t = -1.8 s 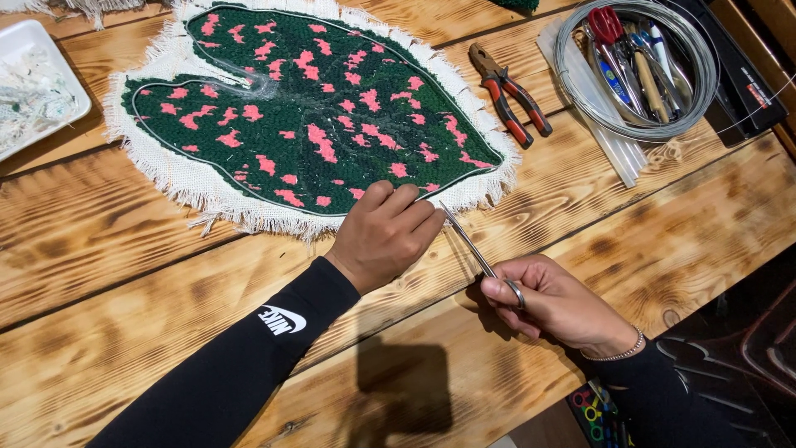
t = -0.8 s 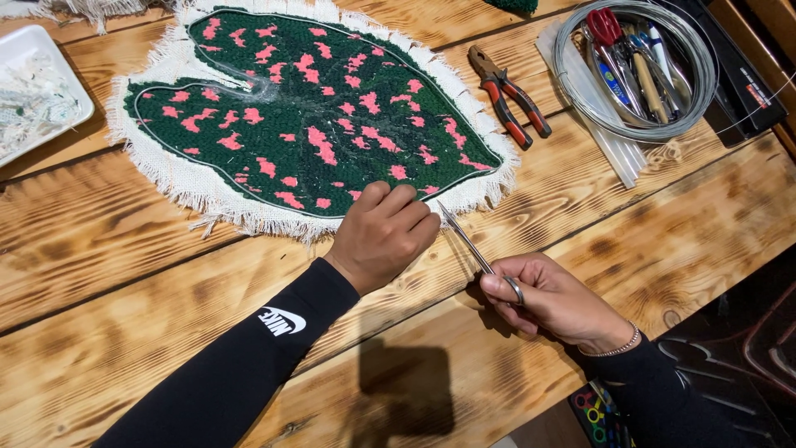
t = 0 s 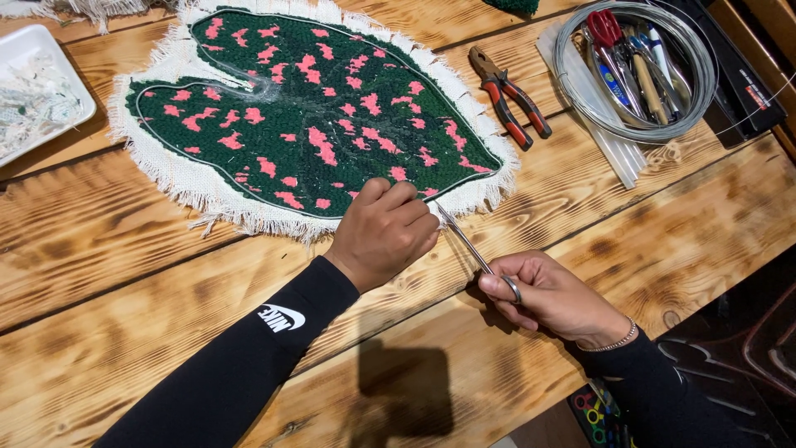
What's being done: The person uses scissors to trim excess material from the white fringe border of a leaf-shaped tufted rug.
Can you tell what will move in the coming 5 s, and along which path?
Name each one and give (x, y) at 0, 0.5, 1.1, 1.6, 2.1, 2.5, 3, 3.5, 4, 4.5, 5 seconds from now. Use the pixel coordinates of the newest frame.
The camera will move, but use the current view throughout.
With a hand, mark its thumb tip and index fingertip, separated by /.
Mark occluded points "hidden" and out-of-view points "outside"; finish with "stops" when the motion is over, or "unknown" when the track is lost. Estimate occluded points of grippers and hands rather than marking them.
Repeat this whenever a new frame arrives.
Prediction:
metal scissors: (478, 256) (478, 257) (477, 258) (476, 259) (477, 258) (474, 258) (486, 268) (467, 280) (458, 277) (451, 272) (450, 274)
left hand: (436, 228)/(423, 229) (436, 233)/(423, 230) (434, 232)/(423, 227) (434, 232)/(422, 228) (434, 231)/(420, 228) (433, 231)/(421, 227) (409, 237)/(406, 224) (396, 237)/(399, 232) (400, 238)/(409, 227) stops
right hand: (483, 277)/(503, 306) (485, 279)/(506, 310) (484, 278)/(503, 309) (480, 281)/(497, 310) (483, 278)/(504, 310) (480, 281)/(500, 310) (489, 304)/(492, 320) (488, 307)/(483, 336) (475, 301)/(475, 330) (460, 300)/(481, 334) (455, 301)/(453, 330)

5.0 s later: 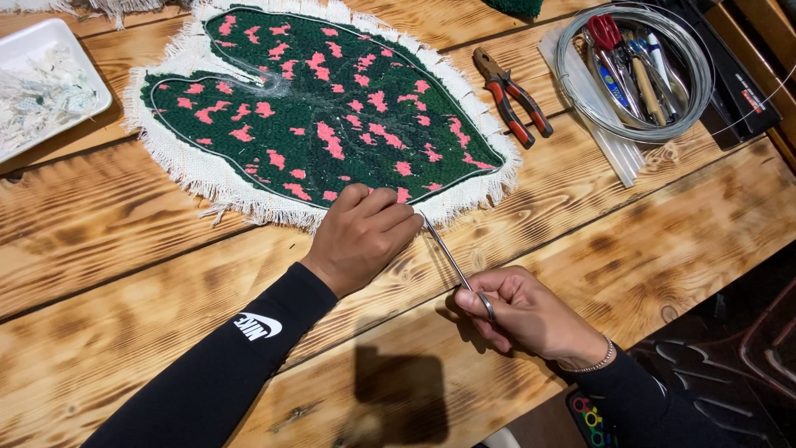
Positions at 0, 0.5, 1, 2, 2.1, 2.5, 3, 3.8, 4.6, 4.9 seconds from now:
right hand: (460, 292)/(458, 321) (465, 283)/(478, 318) (466, 283)/(479, 316) (468, 286)/(482, 319) (463, 289)/(473, 321) (467, 285)/(483, 318) (466, 287)/(484, 321) (465, 288)/(487, 316) (467, 285)/(477, 316) (462, 283)/(473, 313)

